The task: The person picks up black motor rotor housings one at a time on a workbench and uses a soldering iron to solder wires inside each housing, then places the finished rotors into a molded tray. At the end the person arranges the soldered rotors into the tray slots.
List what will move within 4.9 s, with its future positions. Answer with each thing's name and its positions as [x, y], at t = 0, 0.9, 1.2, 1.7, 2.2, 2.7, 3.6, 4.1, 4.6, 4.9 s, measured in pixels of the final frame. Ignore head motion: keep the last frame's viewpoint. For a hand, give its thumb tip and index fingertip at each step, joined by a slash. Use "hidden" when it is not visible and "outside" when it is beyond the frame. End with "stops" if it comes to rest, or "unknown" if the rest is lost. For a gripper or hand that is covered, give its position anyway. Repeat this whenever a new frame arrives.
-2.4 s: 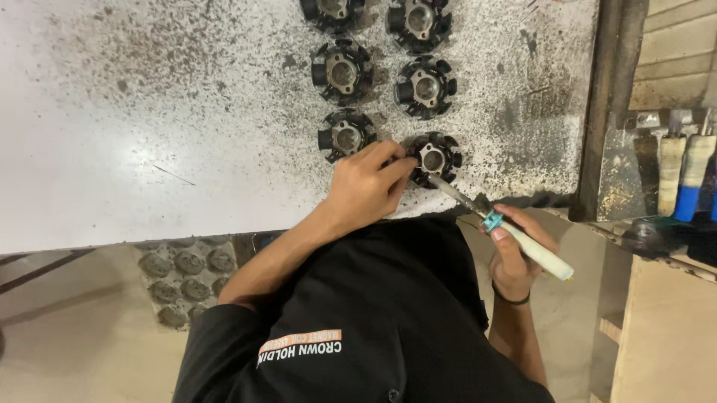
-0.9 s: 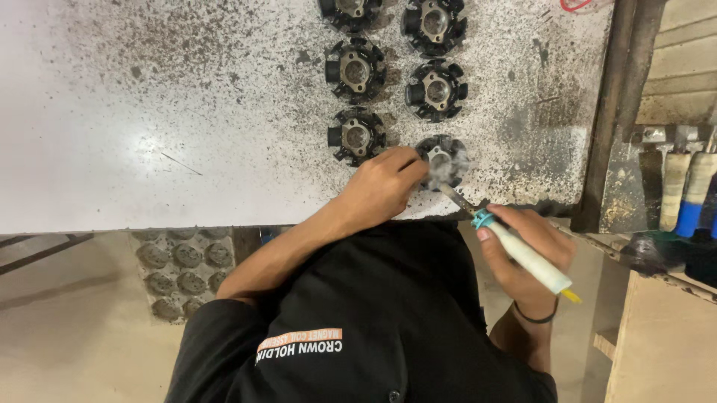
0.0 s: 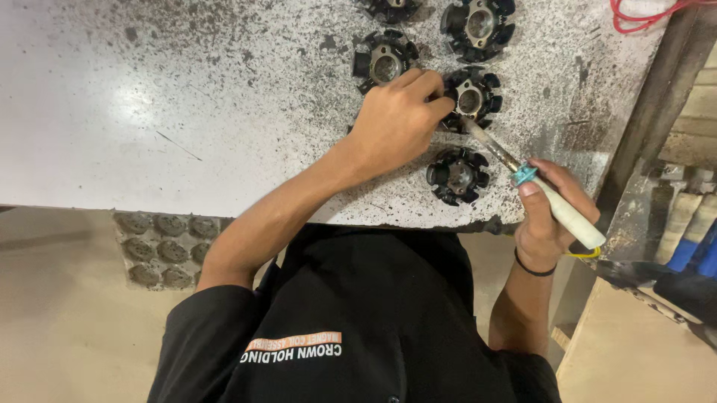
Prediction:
white soldering iron with teal collar: [538, 186] [581, 173] [575, 100] [544, 75] [591, 87] outside [547, 42] outside outside outside
thin silver solder wire: [454, 115] [287, 245] [305, 185] [292, 192] [277, 216] [275, 174] [252, 168] [256, 153] [281, 68] [286, 84]
left hand: [428, 111]/[440, 108] [463, 79]/[480, 69] [425, 14]/[442, 4] [404, 32]/[417, 17] [404, 43]/[420, 15] outside outside outside outside outside
right hand: [526, 184]/[542, 165] [582, 171]/[580, 144] [567, 99]/[574, 72] [530, 66]/[537, 46] [591, 74]/[585, 55] outside [541, 32]/[545, 12] outside outside outside

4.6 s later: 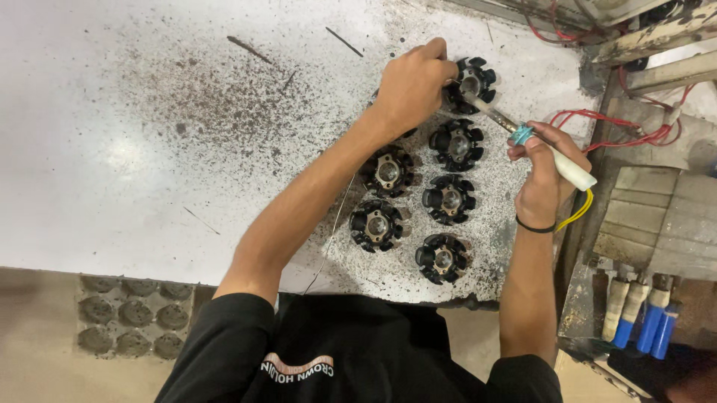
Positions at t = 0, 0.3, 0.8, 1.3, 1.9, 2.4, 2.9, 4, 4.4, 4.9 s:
white soldering iron with teal collar: [536, 144] [535, 138] [545, 125] [493, 196] [454, 185] [454, 186] [463, 248] [430, 283] [436, 336] [426, 348]
thin silver solder wire: [342, 206] [342, 214] [343, 222] [288, 300] [260, 302] [269, 306] hidden hidden hidden [239, 360]
left hand: [436, 82]/[449, 79] [440, 89]/[449, 85] [453, 94]/[460, 91] [363, 170]/[373, 163] [341, 171]/[345, 165] [356, 173]/[360, 168] [339, 249]/[344, 251] [337, 262]/[339, 255] [323, 318]/[331, 314] [324, 313]/[335, 308]
right hand: [536, 142]/[533, 127] [536, 133]/[532, 121] [546, 123]/[540, 116] [490, 222]/[490, 200] [430, 207]/[428, 186] [427, 215]/[427, 197] [444, 291]/[444, 268] [394, 321]/[399, 304] [417, 369]/[420, 345] [402, 380]/[407, 358]

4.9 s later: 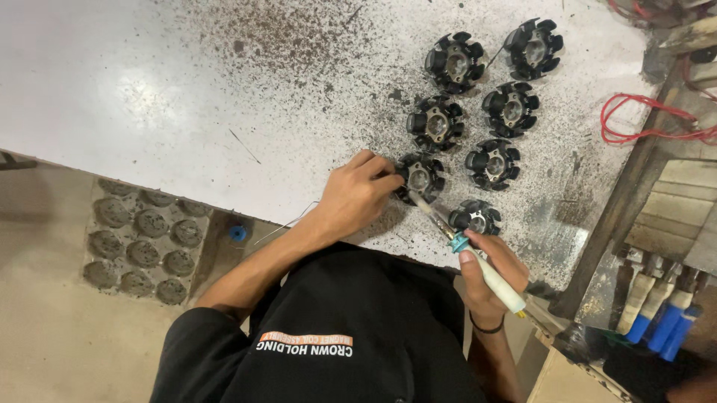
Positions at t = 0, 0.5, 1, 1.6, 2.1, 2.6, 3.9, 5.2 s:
white soldering iron with teal collar: [470, 253] [468, 250] [515, 266] [628, 347] [621, 314] stops
blue-handled soldering iron: [676, 309] [676, 309] [676, 309] [676, 309] [673, 322] [632, 369] [670, 380] [506, 245]
thin silver solder wire: [294, 221] [311, 228] [412, 265] [520, 304] [521, 298] [544, 328] [563, 372] hidden
left hand: [384, 189]/[399, 181] [402, 200]/[421, 190] [443, 225]/[466, 219] [510, 305]/[521, 304] [510, 306]/[518, 304] [538, 329]/[546, 329] [561, 368]/[564, 370] [577, 332]/[587, 333]
right hand: [466, 249]/[473, 230] [474, 248]/[485, 229] [554, 281]/[538, 256] [680, 383]/[674, 359] [704, 368]/outside [664, 402]/outside outside [520, 376]/[544, 385]

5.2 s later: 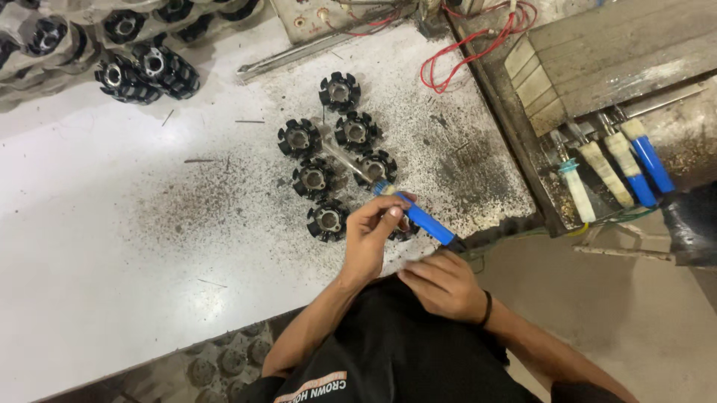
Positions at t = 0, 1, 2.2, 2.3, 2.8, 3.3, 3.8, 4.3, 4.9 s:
blue-handled soldering iron: [394, 198] [477, 228] [457, 223] [456, 222] [457, 214] [458, 213] [475, 182] [431, 158] [421, 148]
thin silver solder wire: hidden [375, 201] [382, 206] [381, 205] [381, 202] [380, 199] hidden hidden [308, 244]
left hand: [397, 213]/[407, 208] [370, 214]/[374, 202] [378, 214]/[380, 206] [379, 211]/[381, 206] [382, 213]/[380, 202] [377, 209]/[378, 201] [345, 199]/[356, 192] [350, 158]/[356, 149] [349, 152]/[352, 152]
right hand: [406, 278]/[398, 268] [474, 230]/[468, 217] [445, 232]/[440, 217] [446, 229]/[439, 216] [451, 222]/[445, 210] [454, 217]/[446, 207] [473, 189]/[466, 177] [424, 167]/[420, 153] [416, 156]/[409, 149]

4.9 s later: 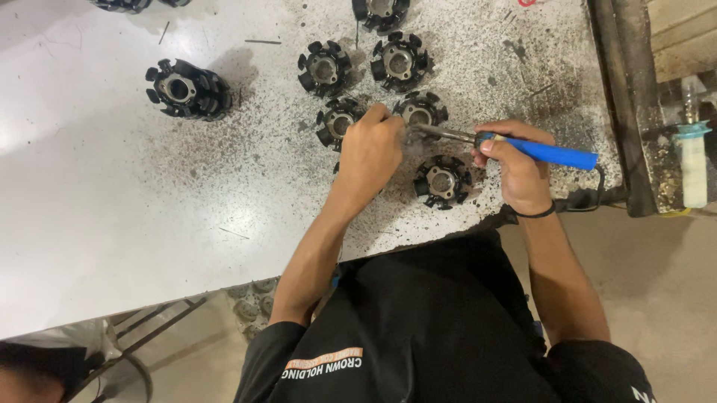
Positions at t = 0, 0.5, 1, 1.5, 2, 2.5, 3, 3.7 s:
blue-handled soldering iron: [502, 142] [506, 137] [503, 140] [508, 142] [488, 70] [467, 62] [464, 65] [470, 61]
thin silver solder wire: [341, 249] [345, 239] [348, 235] [338, 220] [328, 204] [320, 187] [324, 189] [328, 177]
left hand: [396, 132]/[400, 131] [397, 130]/[401, 122] [400, 126]/[401, 125] [347, 145]/[359, 133] [360, 69]/[370, 50] [364, 48]/[371, 42] stops
right hand: [488, 144]/[479, 132] [495, 139]/[487, 123] [490, 142]/[483, 128] [492, 145]/[486, 132] [472, 73]/[464, 56] [453, 62]/[445, 50] [452, 65]/[444, 53] [456, 62]/[447, 48]

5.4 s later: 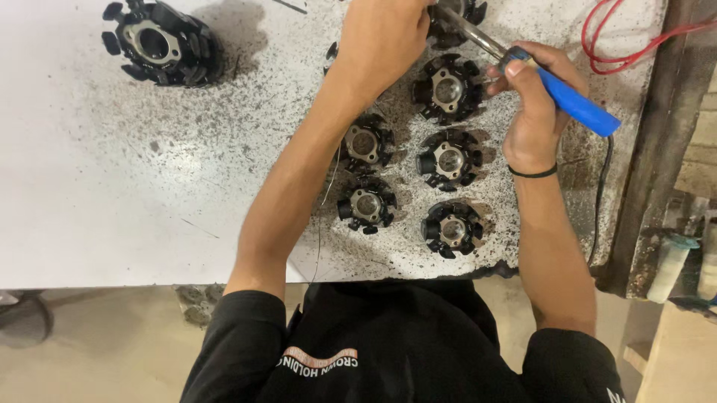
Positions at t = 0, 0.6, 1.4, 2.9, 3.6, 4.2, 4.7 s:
blue-handled soldering iron: [528, 71] [529, 64] [561, 71] [449, 135] [455, 134] [497, 189] [469, 214]
thin silver solder wire: [332, 179] [336, 176] hidden [291, 295] [292, 295] [286, 315] [343, 206]
right hand: [519, 66]/[516, 49] [526, 62]/[526, 39] [558, 73]/[559, 47] [435, 137]/[430, 115] [439, 138]/[435, 112] [482, 190]/[474, 163] [455, 210]/[447, 195]

